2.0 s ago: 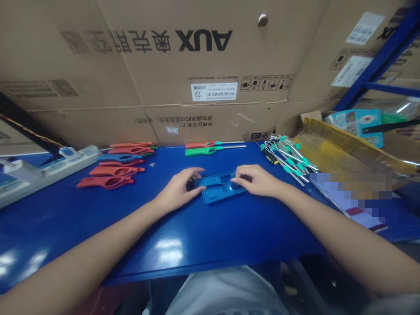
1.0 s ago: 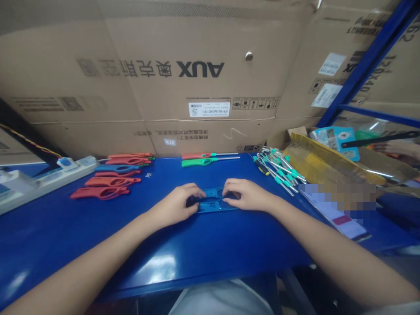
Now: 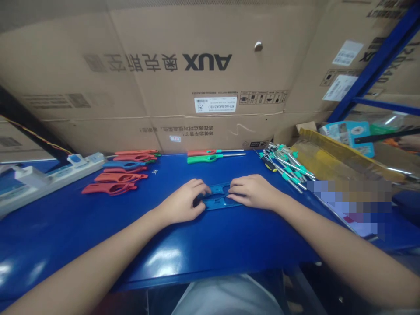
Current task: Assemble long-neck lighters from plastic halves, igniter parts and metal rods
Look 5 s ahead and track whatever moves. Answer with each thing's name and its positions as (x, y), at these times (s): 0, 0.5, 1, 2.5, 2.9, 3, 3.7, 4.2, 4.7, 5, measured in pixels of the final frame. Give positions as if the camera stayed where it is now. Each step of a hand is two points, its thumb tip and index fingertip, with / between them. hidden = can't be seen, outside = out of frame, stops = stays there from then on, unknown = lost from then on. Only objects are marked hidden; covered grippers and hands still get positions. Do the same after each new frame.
metal rod with green collar and igniter wires: hidden hidden (285, 154) (235, 179) (235, 186) (234, 188) (236, 190) (234, 183) stops
left hand: (200, 202)/(211, 196) (198, 200)/(209, 196) (196, 199)/(206, 195) (211, 195)/(215, 184) (210, 195)/(212, 191) (209, 194)/(212, 190) (209, 192)/(212, 190) (207, 191)/(209, 190) (207, 189)/(208, 190) (207, 189)/(209, 185)
right hand: (229, 197)/(229, 196) (285, 163)/(288, 161) (285, 160)/(288, 159) (240, 181)/(233, 176) (238, 188)/(234, 187) (238, 190)/(234, 189) (237, 193)/(235, 192) (235, 186)/(234, 187) stops

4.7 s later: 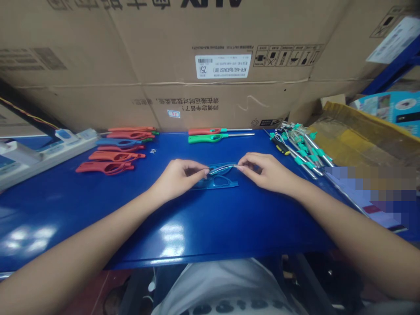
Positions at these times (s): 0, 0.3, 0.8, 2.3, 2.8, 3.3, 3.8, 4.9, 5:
metal rod with green collar and igniter wires: (238, 165) (238, 164) (238, 180) (237, 183) stops
left hand: (210, 171)/(210, 173) (209, 171)/(212, 167) (208, 177)/(210, 177) (209, 181)/(212, 182) (209, 182)/(210, 183) (204, 183)/(206, 186) (205, 183)/(206, 184) (199, 199)/(209, 182) (198, 199)/(209, 182)
right hand: (239, 168)/(240, 171) (239, 168)/(240, 169) (241, 183)/(238, 182) (236, 183)/(241, 186) stops

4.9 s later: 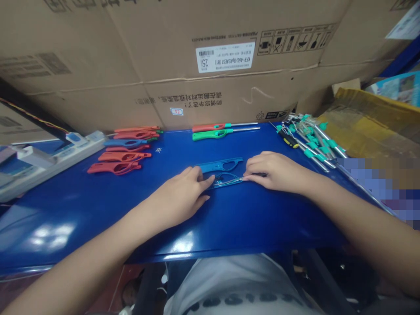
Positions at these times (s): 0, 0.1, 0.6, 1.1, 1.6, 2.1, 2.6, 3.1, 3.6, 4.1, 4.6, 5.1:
left hand: (206, 195)/(215, 179) (205, 195)/(215, 178) (213, 189)/(219, 181) (215, 189)/(226, 188) (215, 192)/(225, 189) (216, 194)/(224, 191) (213, 196)/(219, 192) (212, 195)/(219, 194) (214, 193)/(221, 191) (214, 196)/(224, 189) (216, 193)/(231, 188) (216, 193)/(233, 189)
right hand: (244, 178)/(248, 182) (244, 178)/(249, 181) (238, 185)/(234, 182) (239, 184)/(241, 182) (237, 181)/(240, 183) (240, 184)/(237, 188) (245, 174)/(246, 173) (245, 178)/(249, 179) (247, 179)/(243, 184) (245, 186)/(242, 187) (244, 187)/(241, 187) (241, 186)/(239, 188)

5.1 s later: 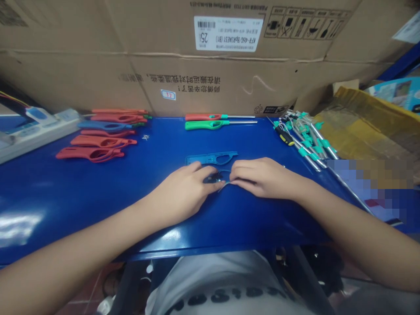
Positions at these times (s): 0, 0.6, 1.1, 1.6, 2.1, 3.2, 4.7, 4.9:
metal rod with green collar and igniter wires: (236, 182) (237, 179) (240, 180) (241, 176) (241, 179) (255, 172) (251, 175) (252, 174)
left hand: (208, 188)/(226, 184) (209, 193)/(219, 187) (208, 193)/(220, 188) (208, 190)/(221, 186) (209, 187)/(219, 185) (208, 181)/(219, 182) (218, 186)/(222, 175) (217, 185)/(222, 174)
right hand: (235, 182)/(232, 184) (234, 180)/(233, 182) (233, 179)/(235, 181) (235, 179)/(235, 180) (235, 190)/(235, 188) (289, 126)/(279, 120) (249, 157)/(252, 150) (248, 160)/(254, 161)

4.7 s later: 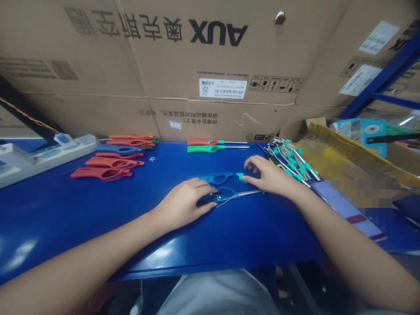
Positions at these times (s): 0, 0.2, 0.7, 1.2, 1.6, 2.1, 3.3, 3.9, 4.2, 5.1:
metal rod with green collar and igniter wires: (245, 193) (245, 193) (243, 194) (236, 197) (233, 198) (233, 199) (234, 198) (239, 195) stops
small green plastic trigger: (240, 176) (240, 176) (232, 184) (225, 194) (222, 195) stops
left hand: (216, 204)/(220, 194) (215, 203)/(220, 193) (214, 203)/(219, 193) (214, 204)/(219, 194) (215, 205)/(217, 196) (215, 204)/(217, 194) (218, 195)/(220, 191) (222, 200)/(219, 193) (220, 200)/(218, 194) (213, 195)/(216, 194)
right hand: (243, 178)/(245, 171) (242, 180)/(247, 181) (239, 186)/(239, 188) (234, 193)/(233, 196) (231, 194)/(231, 198) (231, 197)/(231, 201) (230, 197)/(227, 199) (225, 201)/(225, 200) (225, 204)/(227, 193) (224, 204)/(228, 191)

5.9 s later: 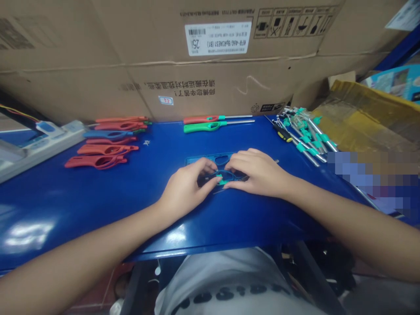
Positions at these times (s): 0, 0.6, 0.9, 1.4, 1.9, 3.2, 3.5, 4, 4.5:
left hand: (220, 180)/(216, 171) (216, 177)/(218, 169) (215, 175)/(217, 171) (214, 175)/(218, 169) (214, 173)/(218, 168) (220, 178)/(223, 173) (217, 179)/(225, 170) (217, 179)/(221, 178) (219, 179)/(220, 179)
right hand: (224, 188)/(227, 173) (244, 181)/(245, 181) (242, 180)/(242, 179) (240, 173)/(242, 174) (241, 171)/(241, 176) (239, 175)/(239, 178) (244, 175)/(245, 178) stops

